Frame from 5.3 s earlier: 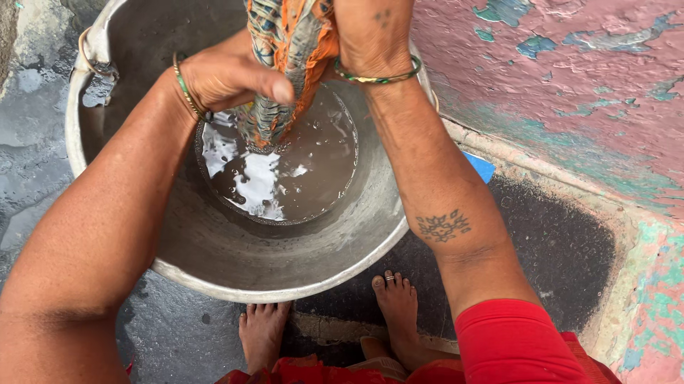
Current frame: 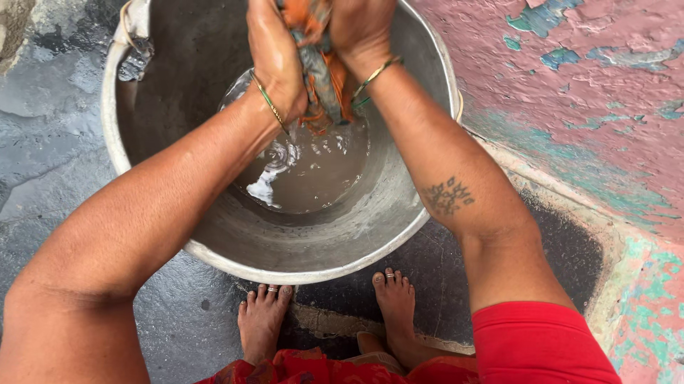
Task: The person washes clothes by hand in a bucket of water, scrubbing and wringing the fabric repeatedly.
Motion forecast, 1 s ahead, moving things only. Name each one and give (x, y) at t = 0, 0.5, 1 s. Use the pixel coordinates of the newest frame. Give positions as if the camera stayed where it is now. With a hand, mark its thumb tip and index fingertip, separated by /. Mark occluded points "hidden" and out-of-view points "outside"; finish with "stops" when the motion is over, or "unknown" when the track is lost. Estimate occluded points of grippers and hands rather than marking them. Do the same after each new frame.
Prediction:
orange and grey patterned cloth: (318, 64) (319, 60) (237, 96)
left hand: outside/(309, 2) (314, 28)/(322, 20) (316, 59)/(325, 56)

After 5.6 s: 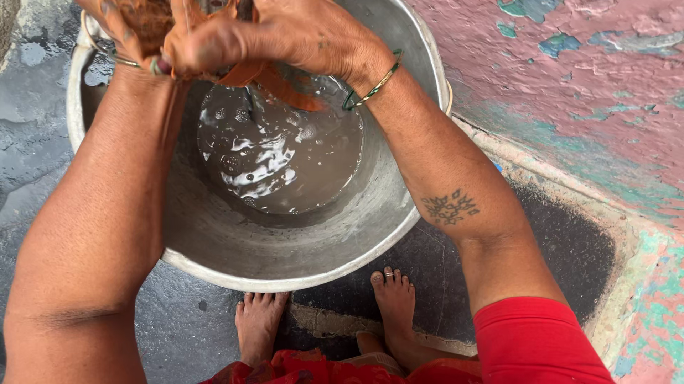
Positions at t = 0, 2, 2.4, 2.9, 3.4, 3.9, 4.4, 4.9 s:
orange and grey patterned cloth: (208, 48) (237, 23) outside (288, 34) (281, 29) (282, 48) (298, 110) (276, 63)
left hand: outside outside outside outside outside (298, 57)/(297, 70) (279, 139)/(251, 130) outside/(234, 30)
right hand: (225, 54)/(220, 19) (206, 45)/outside (200, 13)/outside outside outside (292, 43)/outside (307, 35)/outside (316, 71)/(304, 42)

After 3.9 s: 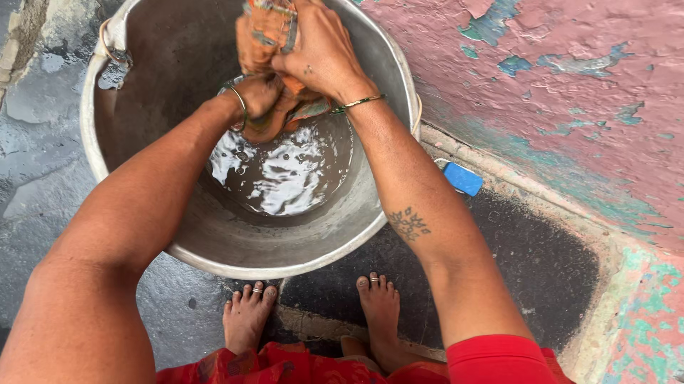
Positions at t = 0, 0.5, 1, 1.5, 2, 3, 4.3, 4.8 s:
orange and grey patterned cloth: (273, 64) (281, 116) (264, 75) (254, 74) (267, 80) (293, 83) (326, 72) (309, 79)
left hand: (289, 72)/(290, 85) (267, 145)/(242, 136) (242, 13)/(225, 47) outside/(221, 22) (234, 2)/(241, 20) (242, 45)/(239, 35) (273, 111)/(265, 52) (270, 31)/(258, 20)
right hand: (278, 60)/outside (293, 53)/(299, 15) (301, 85)/(291, 59) (306, 88)/(298, 74) (297, 70)/(291, 69) (288, 7)/(296, 24) outside (282, 14)/outside

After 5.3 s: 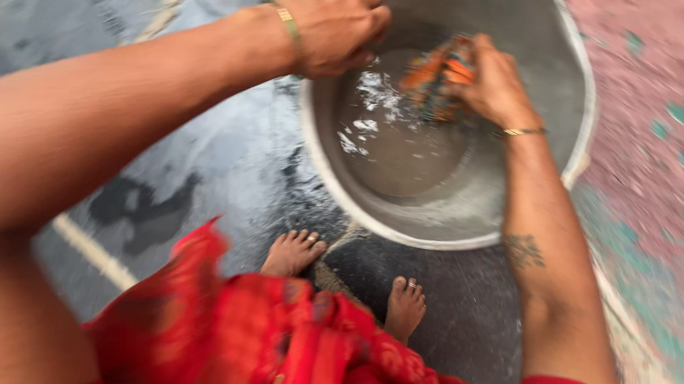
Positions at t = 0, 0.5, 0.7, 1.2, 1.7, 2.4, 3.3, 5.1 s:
orange and grey patterned cloth: (438, 80) (556, 144) (570, 146) (525, 157) (491, 132) (406, 75) (406, 75) (427, 87)
dark purple cloth: hidden (254, 250) (254, 250) (235, 275) (348, 221) (439, 311) (484, 234) (589, 253)
blue and white scrub brush: (588, 261) (588, 261) (588, 261) (588, 261) (588, 261) (588, 261) (527, 245) (613, 340)
left hand: (367, 60)/(367, 35) (183, 138)/(160, 114) (227, 220)/(236, 178) (232, 267)/(254, 261) (302, 205)/(309, 173) (406, 302)/(400, 247) (465, 251)/(464, 195) (460, 123)/(457, 105)
right hand: (443, 91)/(471, 56) (561, 158)/(582, 143) (567, 171)/(586, 162) (519, 189)/(529, 179) (520, 143)/(533, 137) (529, 281)/(531, 278) (527, 245)/(527, 228) outside

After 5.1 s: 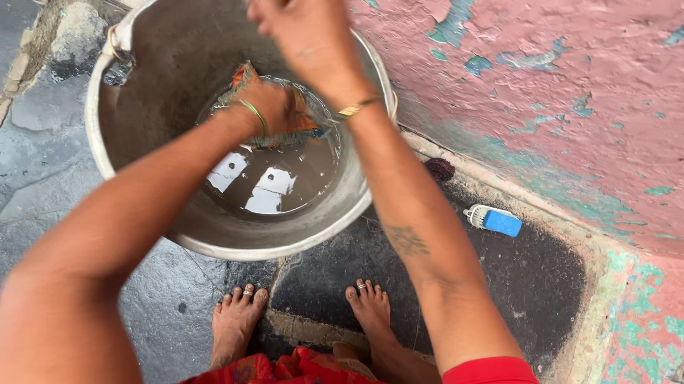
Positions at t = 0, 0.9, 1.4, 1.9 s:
orange and grey patterned cloth: (273, 109) (281, 100) (272, 82) (291, 117)
left hand: (303, 125)/(295, 112) (266, 51)/(264, 37) unknown
right hand: outside/(253, 5) (302, 68)/(276, 37) (297, 32)/(298, 22) (284, 23)/(279, 39)

